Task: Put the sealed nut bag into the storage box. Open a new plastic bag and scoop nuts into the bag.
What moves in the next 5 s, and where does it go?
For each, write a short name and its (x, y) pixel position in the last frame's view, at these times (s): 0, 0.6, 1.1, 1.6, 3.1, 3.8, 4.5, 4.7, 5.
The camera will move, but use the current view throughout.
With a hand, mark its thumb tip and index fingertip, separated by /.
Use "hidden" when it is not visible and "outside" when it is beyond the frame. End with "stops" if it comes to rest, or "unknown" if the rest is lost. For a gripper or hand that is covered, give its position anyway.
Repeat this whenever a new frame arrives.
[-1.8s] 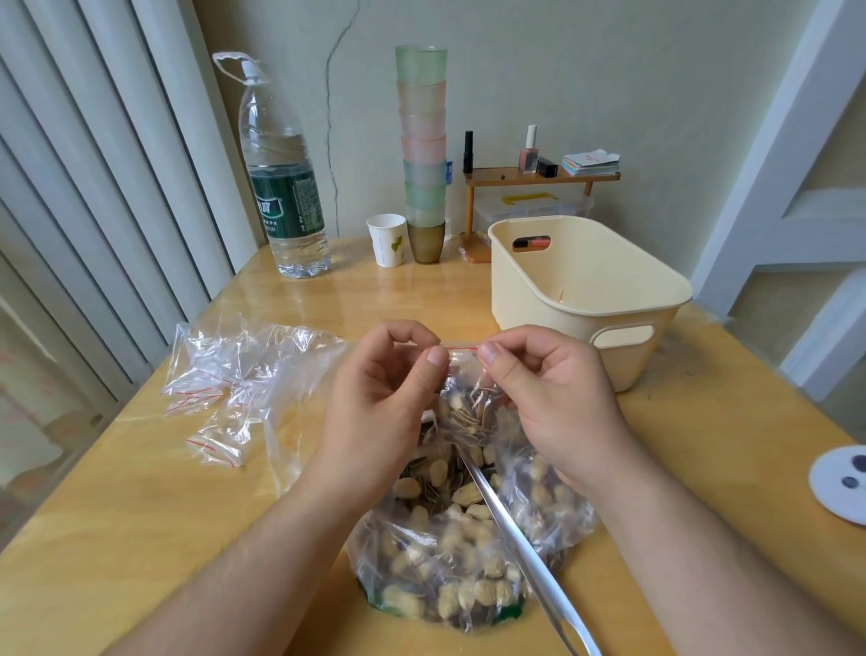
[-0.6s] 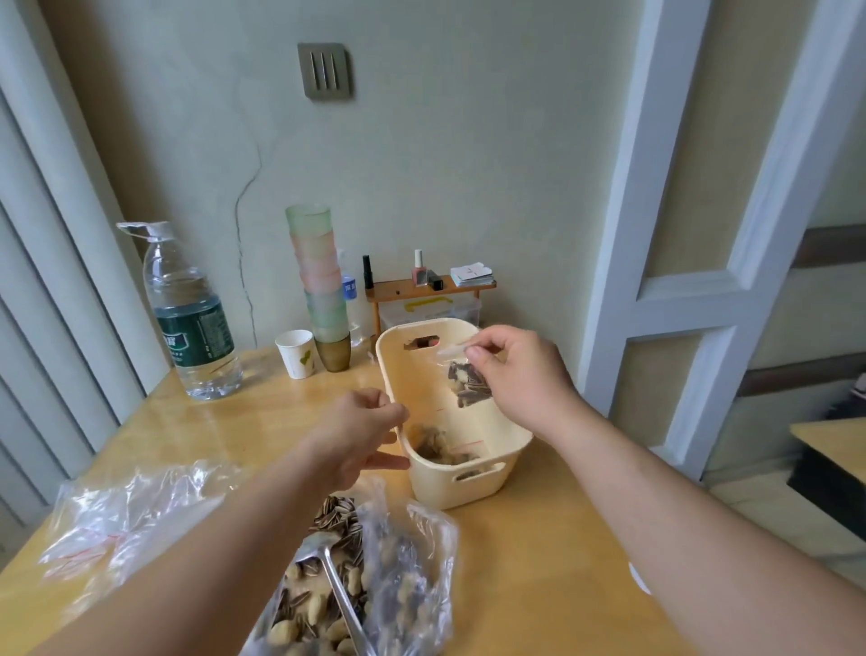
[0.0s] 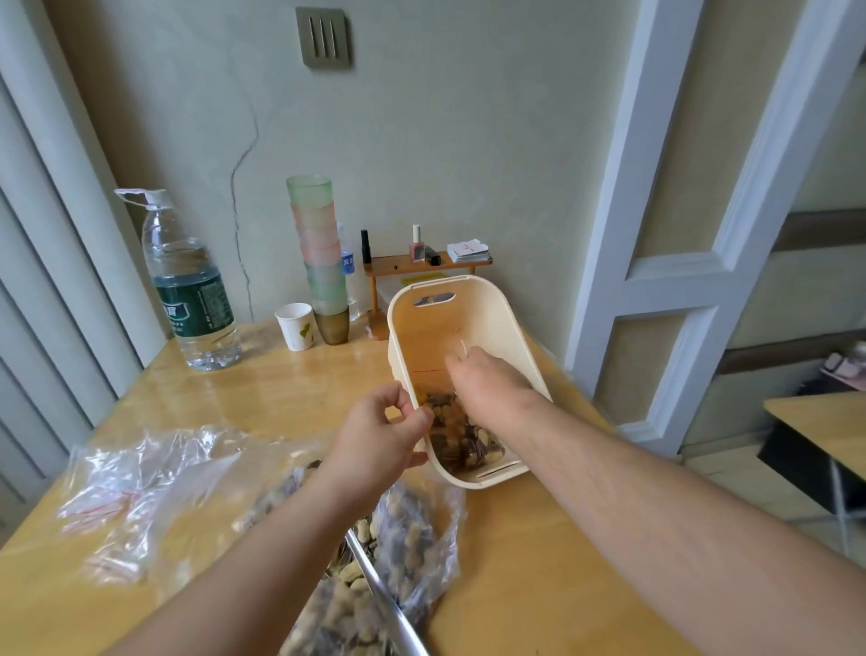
small zip bag with red seal: hidden hidden hidden hidden (326, 441) (328, 455) (310, 442) (326, 445) (336, 461)
left hand: (426, 408)/(409, 423) (424, 404)/(408, 418) (404, 361)/(403, 379) (185, 455)/(207, 445) (312, 430)/(298, 450) (344, 470)/(336, 479) (344, 479)/(327, 491) (343, 474)/(330, 486) (327, 471)/(311, 474)
right hand: (474, 393)/(457, 369) (469, 419)/(454, 404) (444, 391)/(428, 395) (308, 484)/(280, 476) (353, 433)/(349, 435) (350, 453)/(343, 445) (330, 456)/(330, 464) (327, 457)/(329, 460) (351, 463)/(361, 463)

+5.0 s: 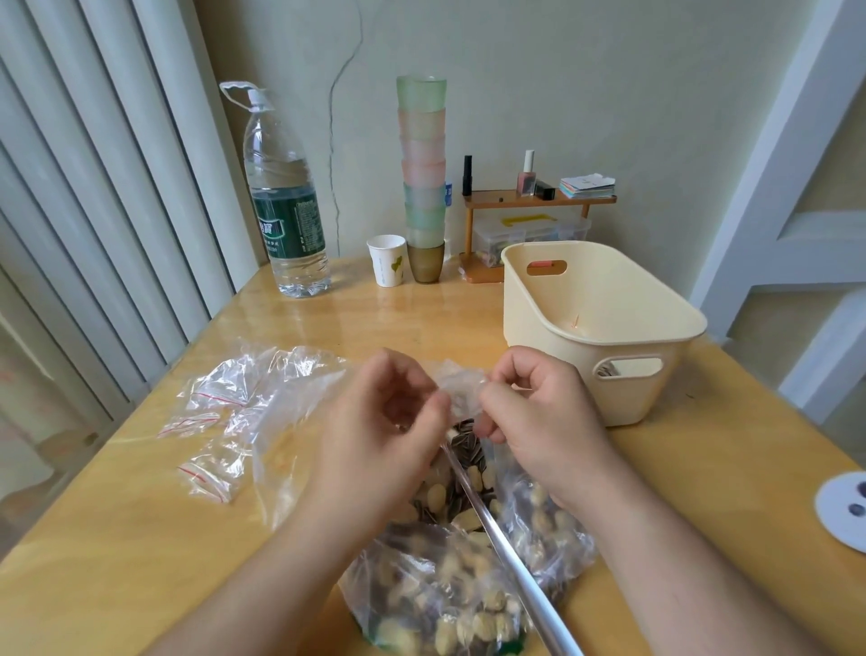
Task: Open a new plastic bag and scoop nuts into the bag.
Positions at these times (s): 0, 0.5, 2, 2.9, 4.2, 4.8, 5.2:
small zip bag with red seal: (460, 388) (435, 411) (437, 417) (391, 387) (373, 544) (376, 526) (373, 449)
long metal spoon: (497, 540) (497, 540) (497, 540) (491, 543) (463, 463) (483, 447) (490, 404)
left hand: (448, 399)/(432, 399) (468, 423)/(453, 388) (485, 457)/(457, 385) (426, 413)/(412, 373) (366, 585)/(427, 530) (384, 563)/(430, 521) (390, 452)/(416, 424)
right hand: (480, 392)/(486, 397) (449, 402)/(447, 402) (470, 388)/(483, 381) (462, 484)/(420, 491) (462, 487)/(508, 523) (469, 469)/(486, 497) (475, 443)/(480, 463)

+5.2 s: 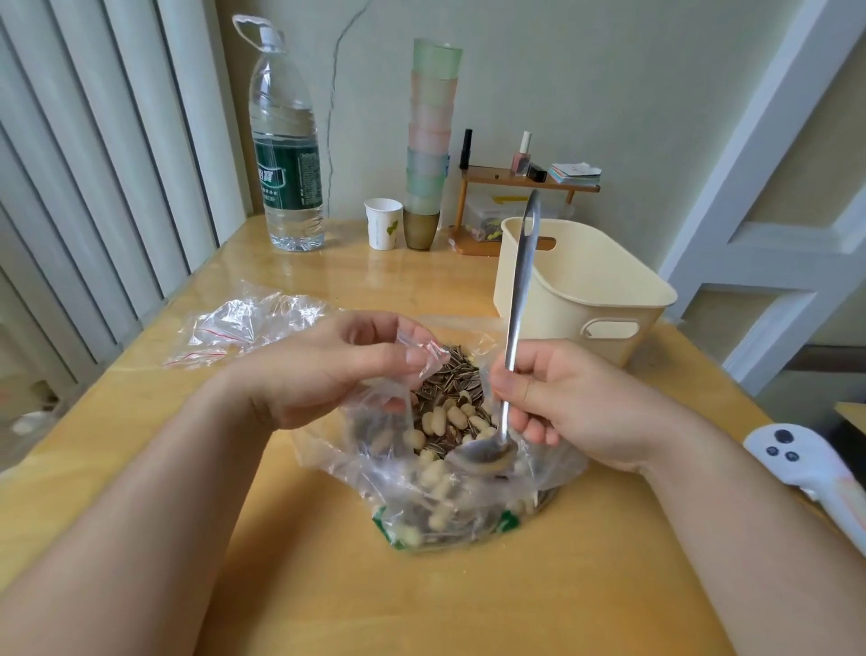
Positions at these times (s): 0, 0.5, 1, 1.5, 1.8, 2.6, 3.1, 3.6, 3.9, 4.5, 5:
small zip bag with red seal: (403, 375) (405, 372) (408, 365) (414, 361) (430, 346) (450, 366) (448, 367) (448, 366) (446, 364) (435, 359) (433, 352)
long metal spoon: (513, 338) (507, 328) (504, 308) (529, 309) (561, 293) (583, 276) (574, 280) (556, 296) (556, 301) (530, 372) (548, 377)
left hand: (425, 372)/(436, 359) (453, 359)/(438, 364) (445, 337)/(436, 351) (447, 344)/(433, 346) (459, 345)/(443, 332) (488, 387)/(449, 344) (476, 386)/(446, 346) (476, 381)/(439, 326) (475, 379)/(438, 314) (471, 364)/(417, 303) (461, 357)/(406, 296)
right hand: (487, 378)/(491, 395) (485, 367)/(486, 385) (474, 352)/(474, 364) (486, 348)/(480, 360) (519, 325)/(510, 342) (541, 295)/(532, 314) (534, 301)/(526, 317) (515, 313)/(513, 326) (513, 313)/(512, 325) (489, 350)/(488, 346) (496, 343)/(492, 337)

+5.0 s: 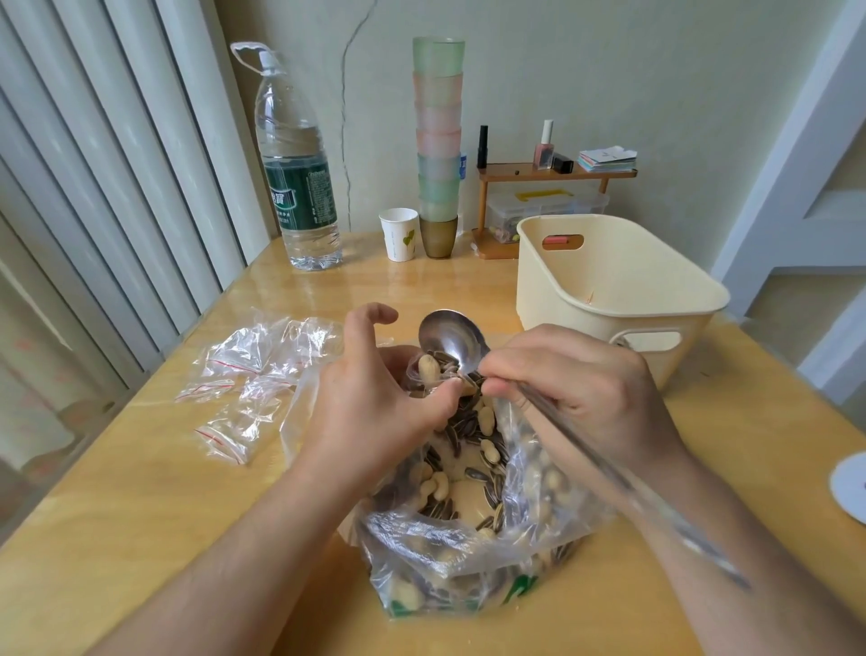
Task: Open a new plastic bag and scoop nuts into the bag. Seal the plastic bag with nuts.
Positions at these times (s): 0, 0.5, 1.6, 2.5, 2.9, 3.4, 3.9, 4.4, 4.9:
small zip bag with red seal: (430, 380) (416, 368) (441, 379) (461, 391) (464, 378) (455, 386) (462, 384) (459, 383) (452, 385)
long metal spoon: (552, 415) (633, 352) (507, 525) stops
left hand: (463, 385)/(398, 320) (435, 342)/(364, 293) (444, 340)/(409, 263) (452, 364)/(441, 368) (437, 344)/(446, 351) (438, 348)/(447, 355) (440, 345)/(453, 357) (428, 344)/(438, 349) (423, 346)/(431, 352)
right hand: (495, 372)/(491, 364) (541, 329)/(530, 325) (446, 384)/(445, 336) (467, 372)/(469, 367) (478, 355)/(491, 354) (477, 383)/(489, 374) (498, 355)/(508, 327) (494, 350)/(495, 349) (480, 358)/(477, 347)

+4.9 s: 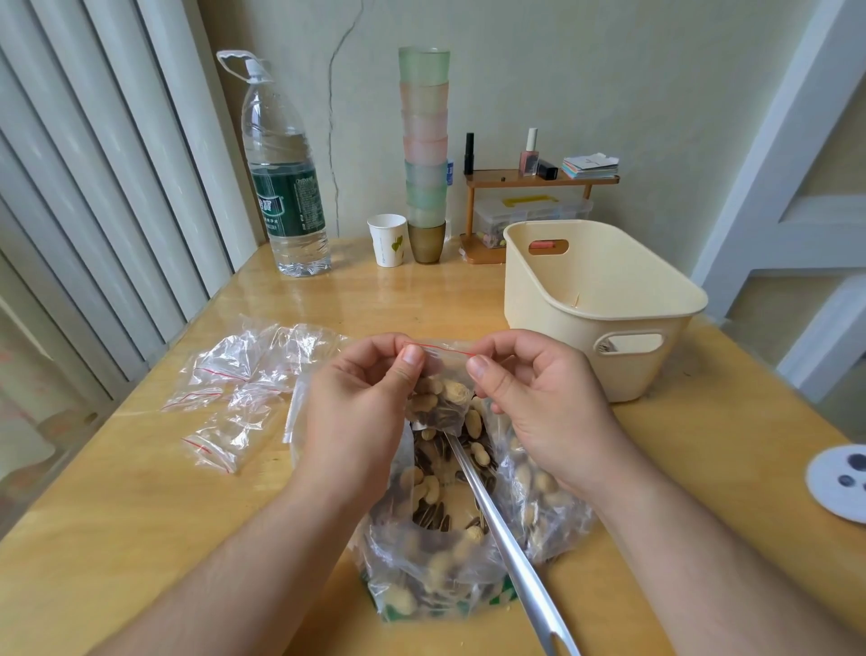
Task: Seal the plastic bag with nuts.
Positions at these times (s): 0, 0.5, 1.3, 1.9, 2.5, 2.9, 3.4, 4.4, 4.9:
small zip bag with red seal: (442, 390) (458, 386) (459, 396) stops
left hand: (413, 351)/(421, 357) (436, 356)/(439, 354) (444, 362)/(448, 369) (440, 360)/(447, 372) (445, 364)/(452, 372) (449, 363)/(451, 370) (447, 365)/(452, 381) (455, 373)/(460, 379) (449, 367)/(454, 374)
right hand: (470, 362)/(466, 351) (482, 353)/(483, 359) (472, 362)/(472, 356) (475, 360)/(473, 353) (466, 365)/(467, 355) (465, 367)/(470, 362) stops

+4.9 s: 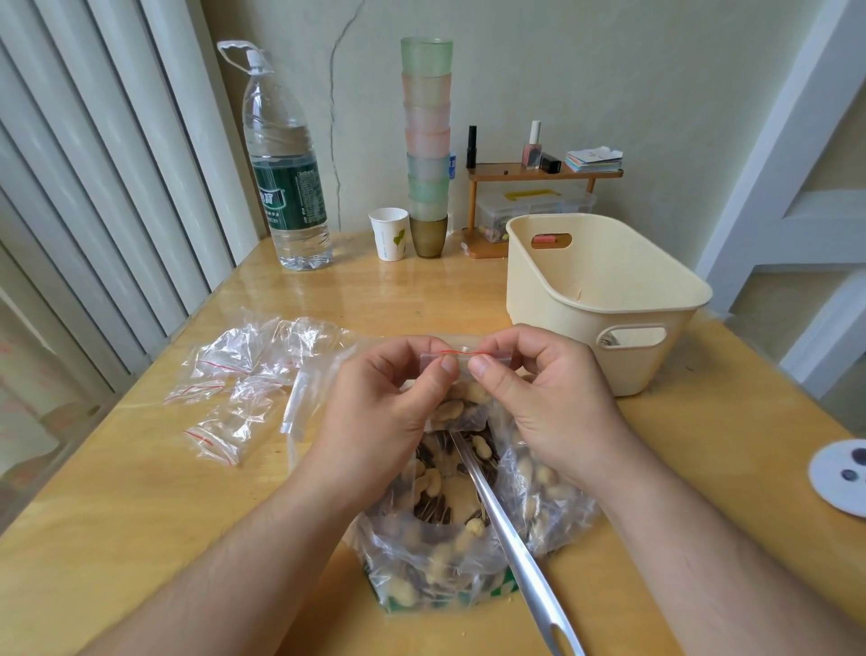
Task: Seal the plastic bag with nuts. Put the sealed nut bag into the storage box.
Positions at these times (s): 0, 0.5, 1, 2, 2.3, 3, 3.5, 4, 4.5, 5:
small zip bag with red seal: (459, 392) (459, 389) (462, 379) (468, 383) (457, 392) (461, 402) (457, 400) (459, 387) (470, 359) (551, 306)
left hand: (451, 359)/(456, 366) (449, 356)/(448, 370) (429, 343)/(435, 345) (450, 360)/(453, 348) (456, 358)/(453, 357) (461, 368)/(465, 369) (447, 366)/(442, 374) (440, 340)/(446, 331) (491, 384)/(482, 353) (517, 247)/(528, 286)
right hand: (466, 361)/(468, 356) (475, 357)/(476, 351) (494, 340)/(495, 344) (468, 362)/(475, 348) (468, 361)/(475, 351) (460, 370)/(474, 363) (459, 372)/(478, 363) (470, 352)/(491, 365) (488, 334)/(476, 333) (574, 277)/(561, 263)

